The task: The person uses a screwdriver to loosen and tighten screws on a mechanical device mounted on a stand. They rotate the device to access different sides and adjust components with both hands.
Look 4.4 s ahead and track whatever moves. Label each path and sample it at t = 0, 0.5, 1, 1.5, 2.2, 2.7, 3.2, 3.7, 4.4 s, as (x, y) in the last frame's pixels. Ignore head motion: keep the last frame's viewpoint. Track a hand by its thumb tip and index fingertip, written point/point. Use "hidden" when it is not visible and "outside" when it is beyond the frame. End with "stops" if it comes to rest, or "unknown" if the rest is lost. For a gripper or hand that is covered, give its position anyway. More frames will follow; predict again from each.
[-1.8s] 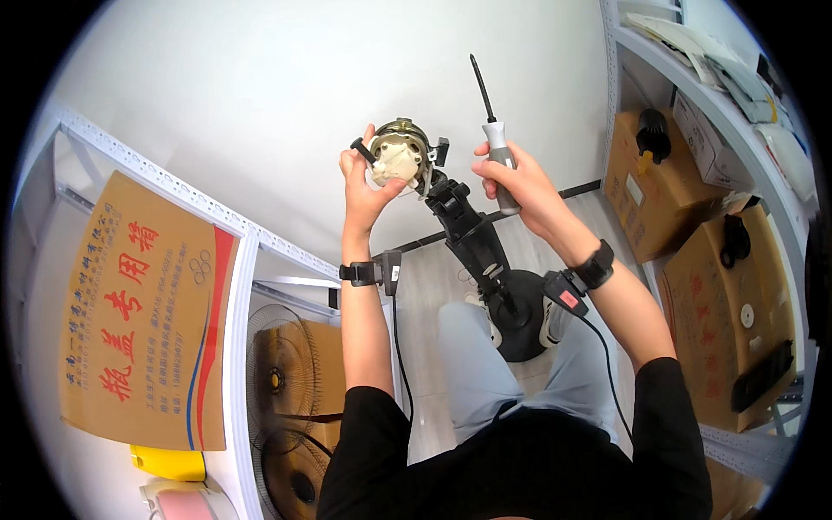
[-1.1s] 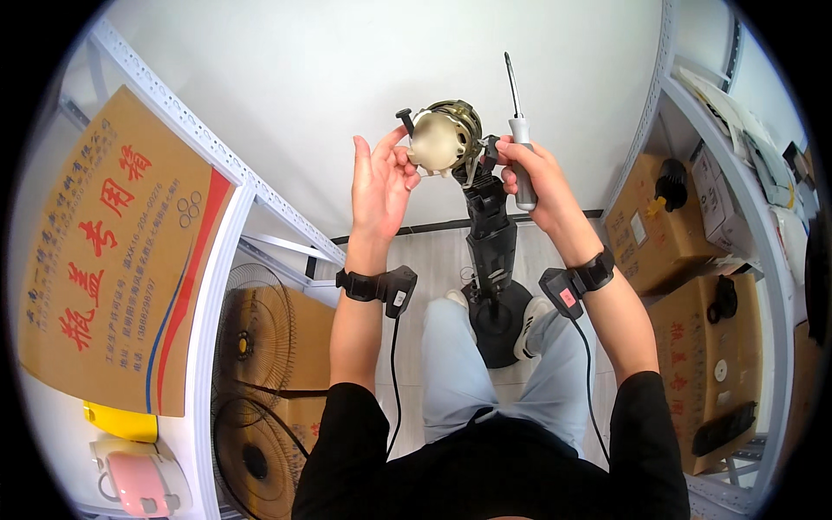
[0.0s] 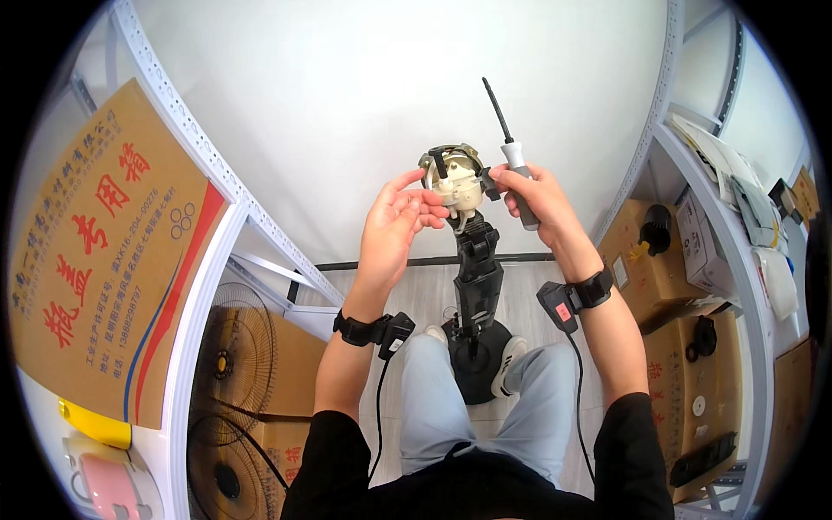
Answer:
grey-handled screwdriver: (514, 156) (504, 159) (502, 165) (546, 181) (530, 221) (529, 218) (532, 217) (544, 201) (561, 211)
metal fan motor head: (455, 177) (457, 176) (465, 180) (463, 182) (461, 180) (460, 180) (459, 181) (462, 182) (471, 184)
left hand: (417, 197)/(421, 173) (434, 154)/(439, 155) (454, 146)/(454, 149) (454, 144)/(458, 155) (436, 133)/(441, 156) (436, 132)/(442, 157) (442, 136)/(446, 157) (449, 138)/(453, 159) (457, 155)/(445, 141)
right hand: (494, 171)/(494, 177) (486, 176)/(491, 183) (485, 178)/(488, 187) (536, 196)/(527, 198) (536, 244)/(538, 223) (533, 241)/(537, 216) (540, 239)/(539, 210) (560, 218)/(558, 191) (560, 233)/(565, 209)

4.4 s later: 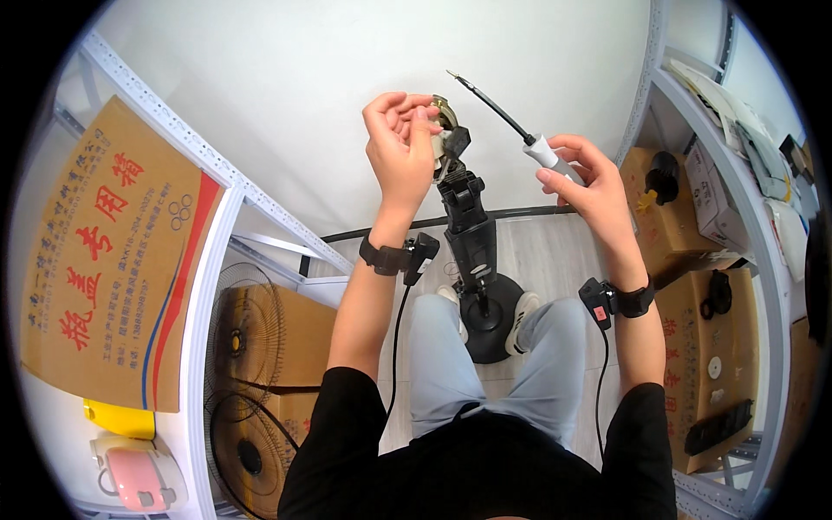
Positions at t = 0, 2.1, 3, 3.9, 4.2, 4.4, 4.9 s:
grey-handled screwdriver: (539, 151) (540, 71) (533, 42) (496, 38) (490, 38) (463, 34) (413, 38)
metal fan motor head: (441, 133) (420, 125) stops
small metal screw: (451, 73) (421, 54) (453, 111) (448, 133) (445, 134) (439, 129) (416, 123)
left hand: (421, 106)/(408, 94) (465, 144)/(447, 139) (463, 147)/(453, 144) (452, 151)/(459, 148) (456, 150)/(458, 146) (458, 149)/(459, 145) (470, 149)/(460, 143)
right hand: (540, 173)/(544, 148) (606, 89)/(570, 68) outside outside outside outside outside

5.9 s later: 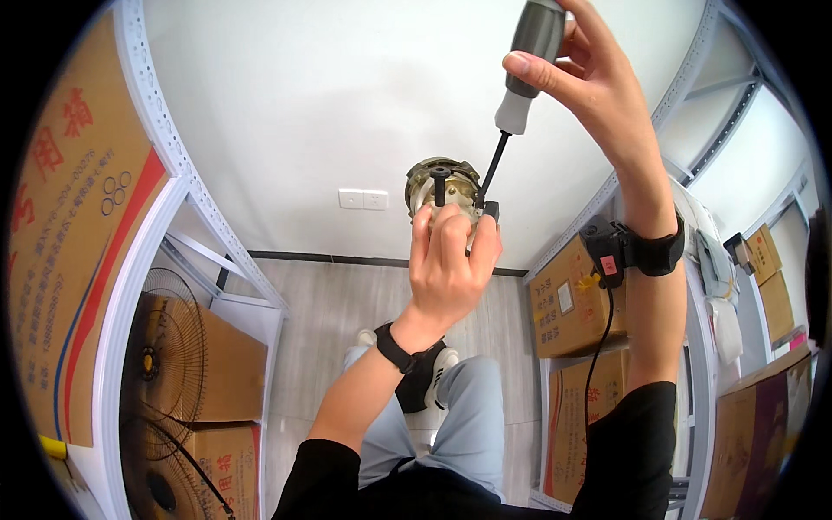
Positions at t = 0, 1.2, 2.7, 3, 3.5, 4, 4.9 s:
right hand: (507, 53)/outside (539, 57)/(535, 4) (508, 47)/outside (500, 55)/outside (503, 46)/outside (532, 39)/outside (501, 42)/outside

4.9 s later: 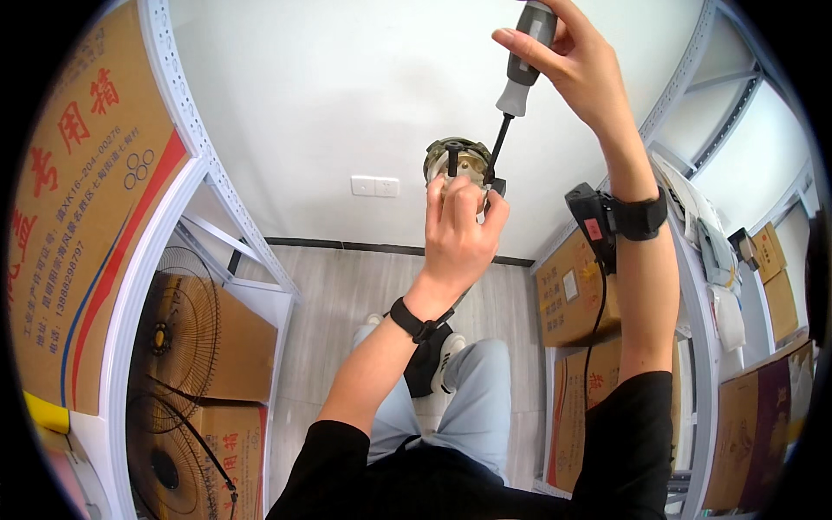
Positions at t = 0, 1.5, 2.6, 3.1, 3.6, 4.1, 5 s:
grey-handled screwdriver: (514, 97) (521, 99) (510, 94) (520, 95) (586, 90) (694, 359) (712, 373)
metal fan motor head: (458, 166) (460, 166) (457, 166) (460, 165) (459, 165) (436, 168) (436, 168)
left hand: (485, 202)/(490, 198) (485, 202)/(492, 195) (485, 206)/(492, 192) (487, 206)/(493, 190) (477, 214)/(486, 186) (433, 210)/(428, 176) (422, 225)/(400, 178)
right hand: (507, 34)/outside (519, 43)/outside (519, 36)/outside (525, 52)/(530, 2) (621, 62)/(640, 20) (702, 382)/(711, 394) (710, 395)/(718, 403)

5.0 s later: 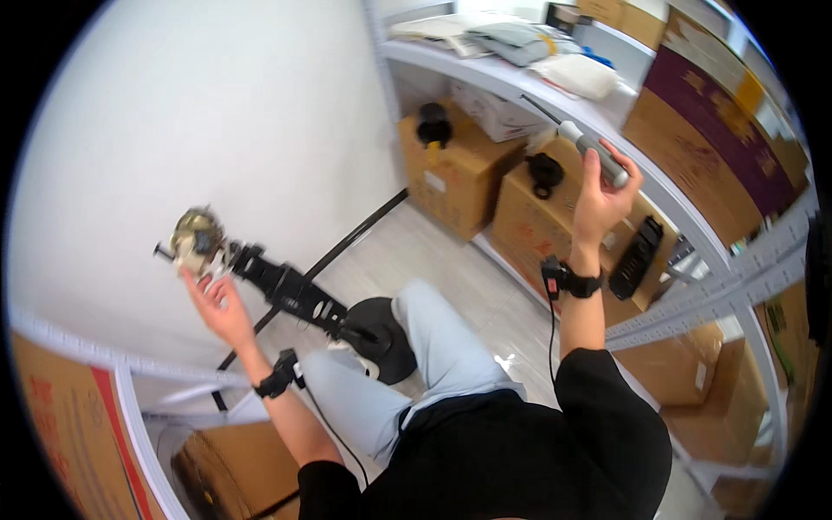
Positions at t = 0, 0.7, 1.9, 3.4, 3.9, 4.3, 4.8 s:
grey-handled screwdriver: (572, 133) (310, 266) (324, 282) (339, 253) (332, 256) stops
metal fan motor head: (198, 240) (198, 240) (198, 240) (205, 223) (208, 219) stops
small silver screw: hidden (259, 284) (243, 281) (262, 214) (259, 219) (258, 233) (264, 221)
left hand: (226, 276)/(185, 267) (260, 291)/(258, 274) (245, 288)/(248, 274) (237, 245)/(210, 222) (236, 237)/(216, 215) (238, 244)/(236, 232) (243, 231)/(239, 214)
right hand: (593, 153)/(614, 150) (348, 262)/(358, 230) (348, 299)/(343, 276) (356, 278)/(354, 261) (347, 281)/(348, 266) stops

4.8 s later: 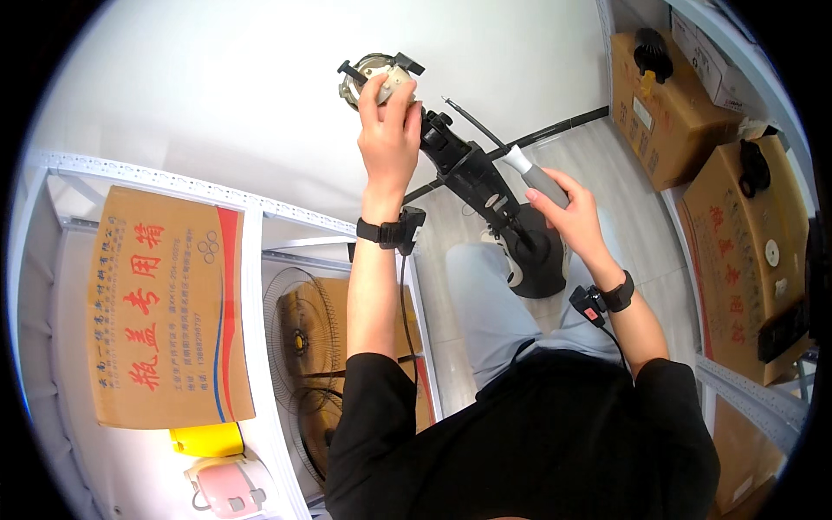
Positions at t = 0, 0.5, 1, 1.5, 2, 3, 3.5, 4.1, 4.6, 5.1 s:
grey-handled screwdriver: (517, 160) (535, 158) (541, 159) (537, 160) (531, 164) (527, 169) (528, 172) (531, 175) (538, 184) (564, 191)
small silver screw: (443, 97) (465, 91) (473, 91) (468, 94) (458, 100) (450, 106) (451, 110) (450, 111) hidden hidden
left hand: (415, 104)/(413, 85) (424, 92)/(409, 73) (418, 99)/(392, 69) (415, 101)/(385, 74) (412, 107)/(386, 79) (416, 113)/(382, 84) (413, 129)/(384, 112) (434, 127)/(434, 108) (418, 129)/(440, 122) (458, 137)/(477, 124)
right hand: (528, 193)/(531, 178) (544, 191)/(547, 176) (551, 191)/(553, 176) (547, 194)/(550, 178) (542, 198)/(545, 181) (538, 203)/(541, 185) (539, 205)/(542, 186) (540, 208)/(545, 188) (546, 216)/(547, 193) (541, 212)/(555, 191)

